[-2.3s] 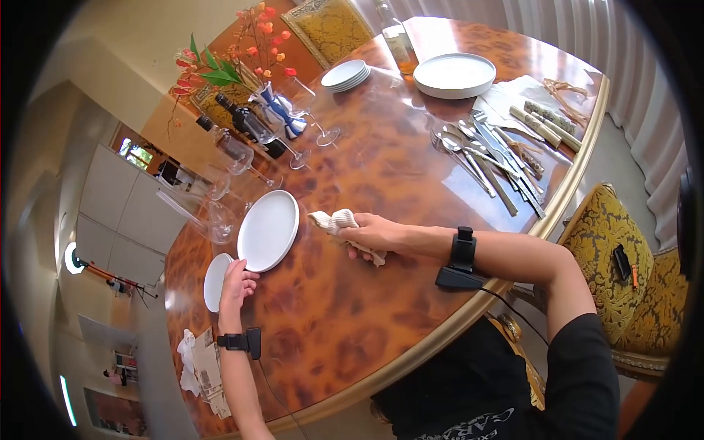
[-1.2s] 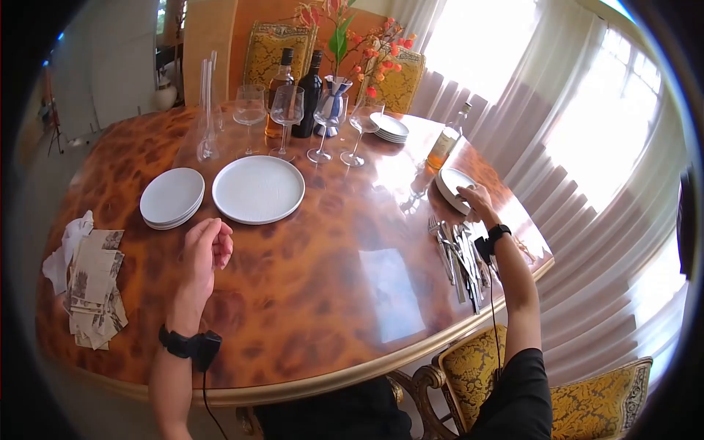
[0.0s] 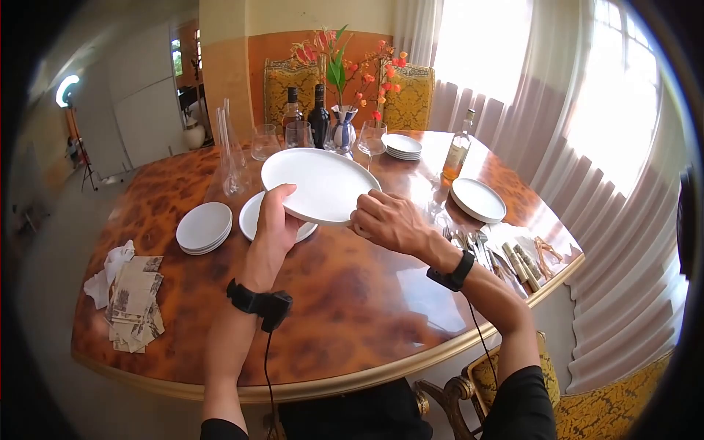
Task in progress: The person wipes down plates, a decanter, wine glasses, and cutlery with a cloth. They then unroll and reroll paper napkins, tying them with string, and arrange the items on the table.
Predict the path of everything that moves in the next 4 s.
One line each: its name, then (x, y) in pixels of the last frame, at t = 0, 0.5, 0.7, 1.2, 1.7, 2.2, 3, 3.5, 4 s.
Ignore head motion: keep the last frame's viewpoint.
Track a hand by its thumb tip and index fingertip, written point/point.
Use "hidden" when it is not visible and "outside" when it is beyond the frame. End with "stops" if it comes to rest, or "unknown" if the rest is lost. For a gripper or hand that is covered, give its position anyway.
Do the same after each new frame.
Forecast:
beige cloth: (359, 223) (339, 154) (299, 194) (332, 171) (321, 174) (370, 156) (342, 174) (329, 176) (344, 169)
large white plate: (320, 186) (343, 205) (331, 199) (339, 219) (289, 171) (308, 171) (280, 175) (296, 231) (281, 187)
left hand: (289, 179)/(300, 173) (302, 183)/(308, 174) (286, 177)/(300, 169) (303, 187)/(314, 181) (243, 165)/(254, 155) (283, 178)/(274, 160) (245, 186)/(245, 162) (273, 182)/(279, 183) (234, 169)/(243, 162)
right hand: (353, 228)/(363, 217) (343, 164)/(351, 140) (304, 220)/(295, 178) (325, 186)/(335, 150) (327, 191)/(324, 162) (369, 154)/(365, 151) (342, 175)/(342, 165) (340, 188)/(336, 168) (345, 174)/(343, 170)

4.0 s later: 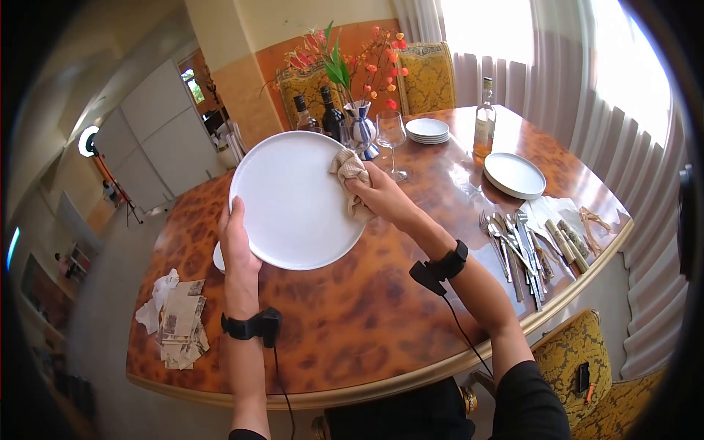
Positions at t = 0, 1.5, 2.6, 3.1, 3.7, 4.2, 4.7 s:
beige cloth: (351, 174) (364, 167) (335, 211) (327, 213) (371, 234) (416, 245) (436, 228)
large white plate: (299, 200) (306, 241) (314, 243) (296, 235) (340, 254) (332, 232) (307, 228)
left hand: (240, 197)/(251, 187) (248, 247)/(260, 236) (255, 250)/(265, 238) (243, 257)/(248, 244) (278, 262)/(290, 254) (288, 255)/(295, 245) (273, 248)/(278, 240)
right hand: (351, 179)/(352, 174) (363, 163)/(367, 165) (339, 193)/(337, 187) (332, 205)/(328, 209) (379, 229)/(369, 235) (432, 233)/(420, 238) (451, 212)/(440, 215)

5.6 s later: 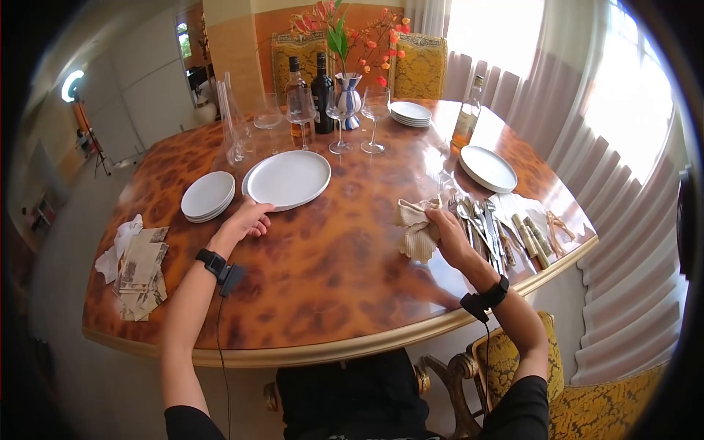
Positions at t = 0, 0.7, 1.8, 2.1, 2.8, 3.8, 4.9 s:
beige cloth: (417, 229) (407, 240) (348, 223) (344, 218) (360, 252) (329, 259) (292, 221)
large white plate: (288, 179) (280, 178) (265, 176) stops
large white plate: (489, 167) (489, 167) (489, 167) (488, 165) (431, 145) (311, 189) (306, 210)
left hand: (272, 204)/(266, 202) (270, 209)/(251, 210) (331, 192)/(342, 198) (324, 188)/(334, 195) (362, 203)/(365, 214) (274, 216)/(289, 208) (245, 214)/(270, 201)
right hand: (430, 207)/(416, 216) (417, 226)/(409, 239) (454, 162)/(455, 158) (482, 185)/(486, 182) (440, 166)/(446, 158) (342, 241)/(333, 233) (306, 257)/(281, 225)

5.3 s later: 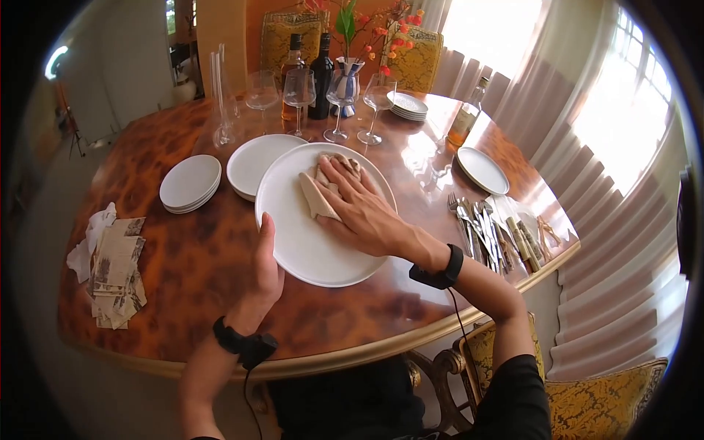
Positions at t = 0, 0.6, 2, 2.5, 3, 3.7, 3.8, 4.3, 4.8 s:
beige cloth: (328, 187) (348, 188) (394, 179) (350, 244) (388, 195) (394, 191) (388, 209) (393, 189) (382, 266)
large white plate: (326, 214) (294, 194) (346, 228) (285, 169) (301, 180) (311, 190) (310, 181) (318, 234) (230, 153)
left hand: (265, 214)/(287, 199) (261, 218)/(263, 202) (271, 210)/(291, 184) (225, 203)/(237, 188) (243, 217)/(245, 187) (248, 201)/(255, 177) (254, 208)/(251, 179) (261, 206)/(283, 187) (186, 184)/(198, 173)
right hand: (325, 219)/(314, 178) (348, 206)/(352, 194) (405, 201)/(397, 178) (367, 251)/(354, 218) (389, 191)/(363, 183) (380, 193)/(369, 189) (372, 208)/(356, 214) (383, 196)/(374, 210) (396, 216)/(393, 241)

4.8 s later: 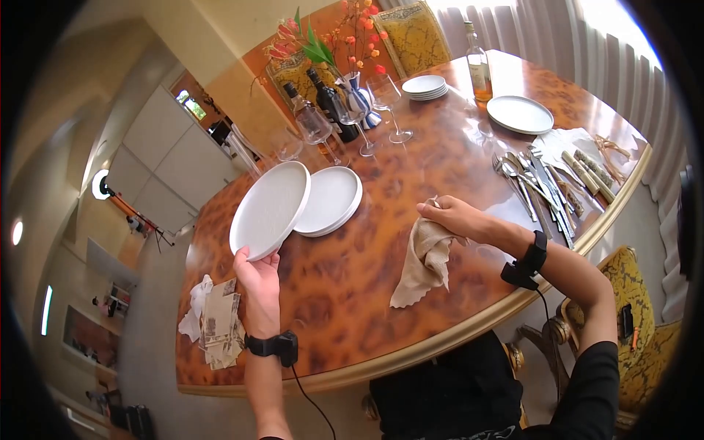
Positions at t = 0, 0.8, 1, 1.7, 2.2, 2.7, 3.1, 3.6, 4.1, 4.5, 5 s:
beige cloth: (425, 258) (435, 252) (434, 250) (430, 254) (429, 255) (431, 254) (435, 253) (476, 155) (524, 95) (509, 126) (485, 101)
large white plate: (269, 210) (318, 200) stops
large white plate: (520, 114) (520, 114) (520, 114) (520, 114) (520, 114) (520, 114) (520, 114) (520, 114) (520, 114) (518, 111) (492, 86)
left hand: (244, 246)/(252, 234) (287, 222)/(296, 215) (285, 225)/(294, 219) (306, 228)/(305, 228) (314, 225)/(300, 221) (293, 235)/(298, 237) (283, 249)/(291, 250) (285, 249)/(292, 250) (289, 250)/(295, 252) (293, 251)/(298, 253) (305, 251)/(313, 254)
right hand: (421, 207)/(429, 231) (441, 223)/(456, 231) (439, 222)/(453, 231) (438, 222)/(439, 230) (438, 221)/(442, 230) (439, 222)/(439, 227) (445, 222)/(439, 223) (486, 110)/(471, 117) (525, 72)/(530, 76) (501, 128)/(502, 116) (493, 112)/(491, 110)

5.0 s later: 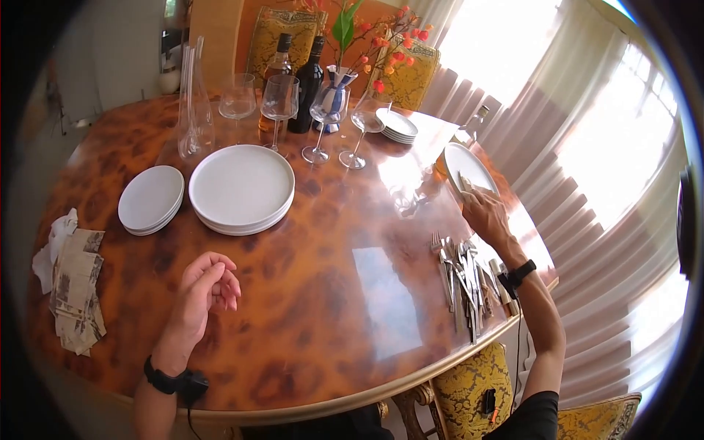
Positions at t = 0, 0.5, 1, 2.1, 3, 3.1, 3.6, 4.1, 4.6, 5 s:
beige cloth: (469, 190) (321, 290) (311, 242) (317, 217) (325, 244) (379, 208) (339, 302) (345, 299) (356, 309) (339, 303)
large white plate: (471, 174) (286, 258) (312, 280) (267, 252) (263, 247) (264, 247) (260, 250) (268, 268) (272, 272) (264, 251)
left hand: (214, 262)/(223, 270) (228, 269)/(247, 249) (247, 264)/(275, 252) (196, 255)/(223, 234) (185, 257)/(213, 231) (187, 262)/(215, 234) (193, 260)/(208, 240) (208, 270)/(224, 255) (208, 262)/(224, 252) (203, 262)/(215, 249)
right hand: (469, 204)/(469, 202) (302, 348)/(302, 324) (286, 294)/(282, 252) (320, 272)/(310, 237) (363, 256)/(350, 253) (398, 219)/(389, 206) (327, 251)/(312, 250) (337, 243)/(321, 250) (339, 249)/(326, 254) (346, 245)/(325, 243)

